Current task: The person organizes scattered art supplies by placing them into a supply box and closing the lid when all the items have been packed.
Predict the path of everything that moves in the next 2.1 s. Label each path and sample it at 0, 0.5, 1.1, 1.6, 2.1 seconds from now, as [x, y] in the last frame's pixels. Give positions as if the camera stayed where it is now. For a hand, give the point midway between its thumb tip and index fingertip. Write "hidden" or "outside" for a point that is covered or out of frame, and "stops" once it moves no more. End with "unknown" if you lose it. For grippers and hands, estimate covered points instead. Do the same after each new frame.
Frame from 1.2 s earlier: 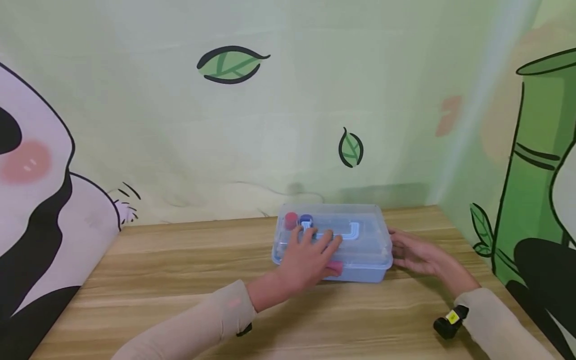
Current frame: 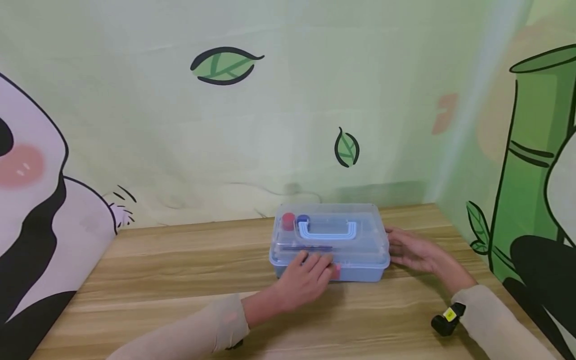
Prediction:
left hand: [323, 262] [324, 252] [322, 252] [320, 249] [286, 227]

